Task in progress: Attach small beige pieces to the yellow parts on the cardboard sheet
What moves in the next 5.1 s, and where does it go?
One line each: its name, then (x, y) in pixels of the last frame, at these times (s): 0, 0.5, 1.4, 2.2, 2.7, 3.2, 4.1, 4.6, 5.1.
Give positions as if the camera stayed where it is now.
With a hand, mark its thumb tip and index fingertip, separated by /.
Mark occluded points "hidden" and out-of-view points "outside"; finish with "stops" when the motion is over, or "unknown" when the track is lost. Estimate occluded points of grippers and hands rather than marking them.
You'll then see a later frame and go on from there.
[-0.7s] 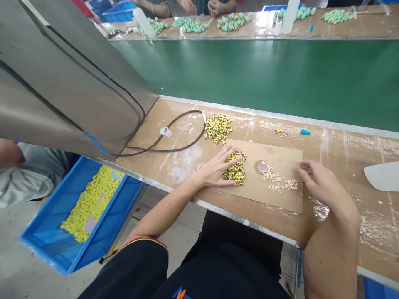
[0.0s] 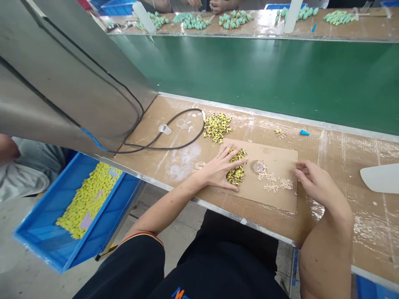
small yellow and black part: hidden hidden hidden hidden (246, 150) (242, 143) (248, 158) (252, 168) (249, 161)
tiny beige piece: hidden hidden hidden hidden hidden (280, 179) (266, 175) (262, 171) (267, 169)
left hand: (237, 193)/(247, 160) (245, 187)/(251, 162) (248, 163)/(249, 157) (246, 158)/(247, 160) (247, 152)/(246, 154) (243, 145)/(245, 145) (263, 178)/(262, 175) (259, 172)/(259, 173) (258, 165)/(255, 164)
right hand: (295, 170)/(294, 167) (294, 170)/(294, 167) (276, 170)/(271, 170) (277, 173)/(274, 178) (289, 176)/(286, 178) (280, 177)/(279, 181) (267, 181)/(263, 173) (262, 174)/(264, 170) (267, 169)/(264, 171)

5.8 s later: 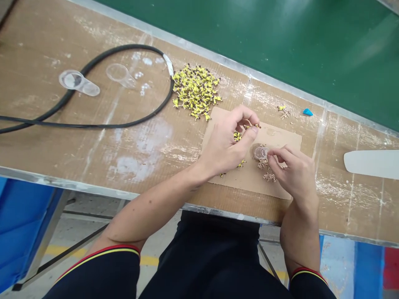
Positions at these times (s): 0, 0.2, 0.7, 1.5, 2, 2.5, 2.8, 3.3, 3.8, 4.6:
small yellow and black part: (256, 125) (257, 124) (266, 143) (276, 146) (279, 155) (279, 165) (278, 165) (277, 164) (278, 165) (278, 168)
tiny beige piece: (266, 154) (265, 153) (285, 158) (293, 166) (284, 166) (281, 165) stops
left hand: (255, 128)/(257, 129) (257, 127)/(255, 128) (271, 147)/(264, 140) (287, 150)/(262, 148) (286, 165)/(278, 148) (290, 170)/(278, 164) (287, 169)/(278, 165) (274, 166)/(280, 169) (278, 167)/(280, 169) (273, 169)/(287, 165)
right hand: (269, 155)/(266, 156) (269, 155)/(266, 157) (287, 158)/(286, 164) (291, 165)/(292, 170) (284, 166)/(285, 171) (280, 167)/(282, 170) (277, 165)/(279, 169) (275, 165)/(276, 167) (277, 165)/(277, 169) (275, 168)/(276, 173)

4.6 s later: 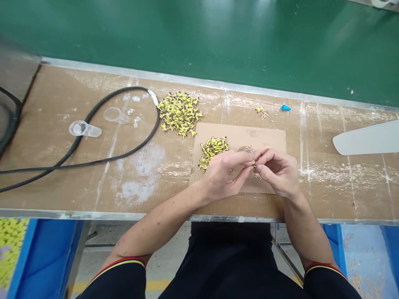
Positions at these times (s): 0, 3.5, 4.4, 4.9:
tiny beige piece: hidden (267, 148) (262, 156) (260, 151)
right hand: (254, 167)/(256, 171) (269, 148)/(267, 148) (262, 153)/(263, 158) (261, 152)/(259, 153)

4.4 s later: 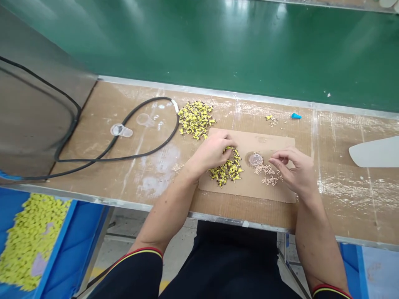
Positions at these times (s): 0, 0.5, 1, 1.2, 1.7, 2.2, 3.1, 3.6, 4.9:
small yellow and black part: hidden (231, 142) (259, 167) (252, 166) (242, 143) (235, 138) (242, 141) (259, 161) (262, 165)
tiny beige piece: (269, 160) (267, 156) (269, 169) (265, 167) (266, 158) (258, 156) (262, 155) (269, 161) (264, 164)
left hand: (230, 149)/(237, 149) (231, 143)/(235, 145) (264, 170)/(271, 172) (266, 170)/(267, 172) (244, 147)/(251, 146) (239, 141)/(243, 133) (247, 148)/(246, 139) (265, 164)/(261, 160) (260, 165)/(266, 164)
right hand: (269, 158)/(270, 162) (268, 156)/(266, 158) (270, 172)/(269, 171) (266, 170)/(264, 170) (267, 159)/(264, 160) (262, 159)/(257, 159) (265, 158)/(261, 158) (269, 161)/(268, 163) (265, 165)/(263, 168)

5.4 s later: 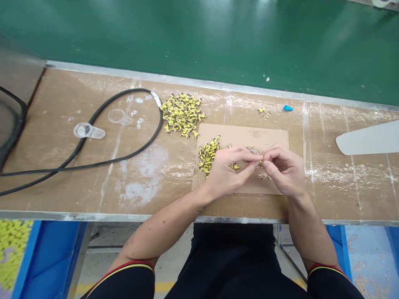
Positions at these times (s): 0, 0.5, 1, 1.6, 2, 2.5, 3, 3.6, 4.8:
small yellow and black part: (261, 164) (259, 165) (212, 122) hidden hidden hidden hidden hidden hidden
small yellow and black part: hidden hidden hidden hidden hidden (230, 148) (252, 165) (254, 164) (224, 132)
tiny beige piece: hidden hidden hidden hidden hidden (271, 160) (269, 164) (260, 165) (255, 150)
left hand: (257, 162)/(265, 163) (255, 165)/(269, 159) (208, 125)/(211, 122) (219, 144)/(225, 142) (224, 145)/(230, 147) (227, 147)/(228, 149) (252, 165)/(255, 167) (261, 166)/(257, 172) (230, 136)/(231, 127)
right hand: (260, 162)/(262, 167) (260, 165)/(263, 171) (285, 151)/(286, 148) (268, 161)/(263, 160) (269, 160)/(267, 164) (274, 158)/(273, 163) (270, 164)/(271, 157) (257, 168)/(260, 168) (259, 152)/(257, 155)

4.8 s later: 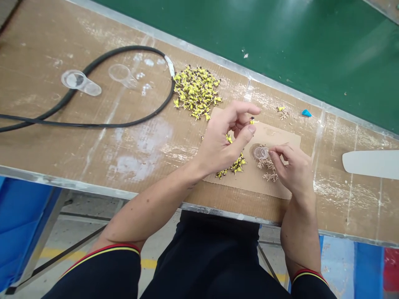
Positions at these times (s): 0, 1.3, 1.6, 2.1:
small yellow and black part: (252, 121) (266, 150) (268, 152) (277, 160)
tiny beige piece: (267, 149) (285, 160) stops
left hand: (259, 128)/(263, 118) (275, 157)/(278, 152) (279, 160)/(281, 151) (281, 165)/(280, 159)
right hand: (271, 152)/(268, 155) (285, 161)/(284, 164) (284, 163)/(283, 165) (283, 163)/(283, 168)

